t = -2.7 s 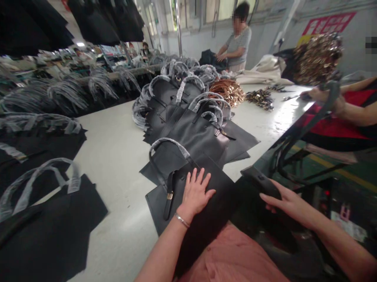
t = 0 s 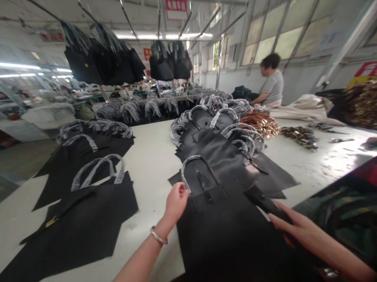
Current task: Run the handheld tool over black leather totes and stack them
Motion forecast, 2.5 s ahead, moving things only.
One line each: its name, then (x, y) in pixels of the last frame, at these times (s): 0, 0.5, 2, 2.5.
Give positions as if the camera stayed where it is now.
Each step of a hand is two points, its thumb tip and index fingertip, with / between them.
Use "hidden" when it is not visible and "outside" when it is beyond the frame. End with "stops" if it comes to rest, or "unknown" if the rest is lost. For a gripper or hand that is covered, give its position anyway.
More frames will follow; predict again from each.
black handheld vacuum nozzle with hose: (268, 207) (241, 204) (210, 213) (224, 181)
left hand: (189, 191)/(188, 189) (222, 233)/(221, 218) (227, 251)/(222, 253) (224, 248)/(224, 243)
right hand: (268, 215)/(267, 202) (235, 202)/(238, 206) (208, 219)/(206, 215) (219, 184)/(219, 173)

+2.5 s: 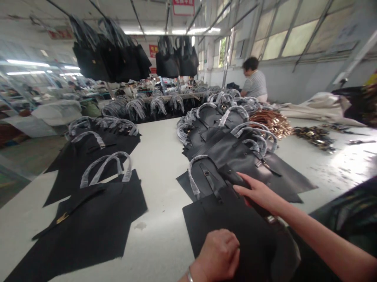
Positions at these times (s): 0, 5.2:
black handheld vacuum nozzle with hose: (237, 183) (300, 228)
stack of black leather totes: (239, 161) (219, 209)
left hand: (238, 253)/(238, 248) (192, 199)/(185, 196)
right hand: (233, 186)/(231, 174) (300, 238)/(302, 223)

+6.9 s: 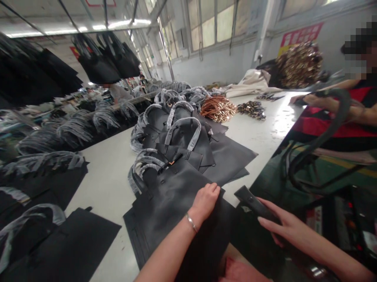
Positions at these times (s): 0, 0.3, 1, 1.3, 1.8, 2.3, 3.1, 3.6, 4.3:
black handheld vacuum nozzle with hose: (258, 208) (262, 210) (251, 203) (243, 202) (235, 197) (239, 188) (252, 201) (242, 203) (235, 195)
left hand: (216, 193)/(220, 191) (220, 195)/(217, 196) (213, 184)/(216, 185) (209, 191)/(212, 187) (214, 199)/(213, 189) (213, 197)/(213, 189) (219, 188)/(219, 193) (214, 198)/(213, 194) (212, 196)/(212, 183)
right hand: (257, 216)/(254, 200) (262, 220)/(260, 204) (248, 211)/(247, 194) (240, 209)/(238, 193) (228, 198)/(229, 200) (232, 189)/(232, 184) (247, 206)/(247, 192) (237, 206)/(236, 203) (229, 196)/(231, 199)

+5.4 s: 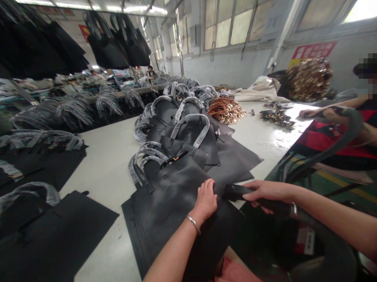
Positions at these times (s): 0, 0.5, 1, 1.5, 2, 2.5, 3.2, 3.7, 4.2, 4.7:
black handheld vacuum nozzle with hose: (243, 193) (235, 191) (241, 194) (255, 193) (268, 206) (249, 203) (247, 189) (235, 177) (238, 186) (265, 200)
stack of black leather totes: (178, 214) (178, 214) (178, 214) (178, 214) (180, 181) (175, 212) (176, 211) (178, 212) (178, 217) (177, 215)
left hand: (214, 196)/(215, 183) (213, 197)/(214, 182) (214, 196)/(215, 183) (218, 189)/(222, 189) (220, 188)/(222, 191) (214, 194)/(215, 192) (214, 192)/(214, 184) (213, 192)/(212, 183) (213, 192)/(214, 186) (230, 203)/(229, 196)
right hand: (240, 198)/(235, 196) (236, 194)/(230, 190) (238, 196)/(236, 197) (253, 195)/(248, 189) (267, 212)/(256, 197) (249, 207)/(243, 203) (244, 188)/(240, 185) (229, 175)/(227, 173) (234, 186)/(231, 180) (266, 205)/(261, 193)

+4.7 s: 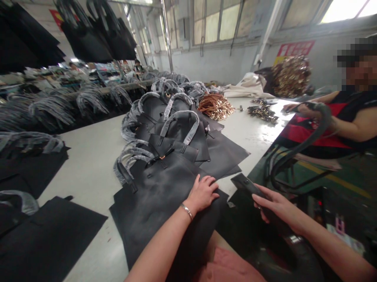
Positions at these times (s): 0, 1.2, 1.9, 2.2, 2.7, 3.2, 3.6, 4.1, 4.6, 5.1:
black handheld vacuum nozzle with hose: (250, 190) (249, 195) (239, 194) (233, 177) (233, 194) (245, 197) (244, 191) (247, 197) (251, 199) (246, 189)
left hand: (219, 196)/(219, 189) (214, 181)/(218, 182) (216, 200)/(206, 184) (212, 199)/(206, 184) (198, 199)/(201, 199) (206, 200)/(210, 199) (210, 194)/(212, 193) (216, 189)/(215, 189) (215, 189)/(214, 191) (212, 209)/(215, 199)
right hand: (252, 195)/(248, 184) (247, 198)/(243, 187) (234, 192)/(234, 195) (229, 179)/(227, 174) (233, 199)/(229, 189) (243, 196)/(239, 193) (241, 191)/(238, 186) (248, 199)/(245, 189) (251, 201)/(248, 191) (243, 189)/(240, 187)

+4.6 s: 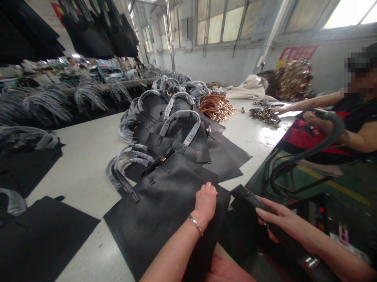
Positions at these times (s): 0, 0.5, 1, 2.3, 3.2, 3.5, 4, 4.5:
black handheld vacuum nozzle with hose: (254, 206) (249, 195) (233, 201) (236, 201) (246, 196) (223, 192) (197, 182) (195, 162)
stack of black leather totes: (167, 213) (167, 215) (167, 216) (171, 217) (182, 225) (177, 228) (174, 221) (172, 213)
left hand: (216, 193)/(215, 195) (211, 214)/(216, 204) (207, 220)/(208, 206) (215, 226)/(217, 212) (237, 244)/(235, 223) (211, 225)/(214, 210) (202, 216)/(197, 199) (202, 217)/(196, 200)
right hand: (255, 208)/(251, 196) (246, 196)/(243, 192) (228, 199)/(231, 205) (240, 204)/(235, 201) (248, 201)/(244, 188) (221, 194)/(218, 183) (191, 182)/(194, 182) (190, 161)/(192, 161)

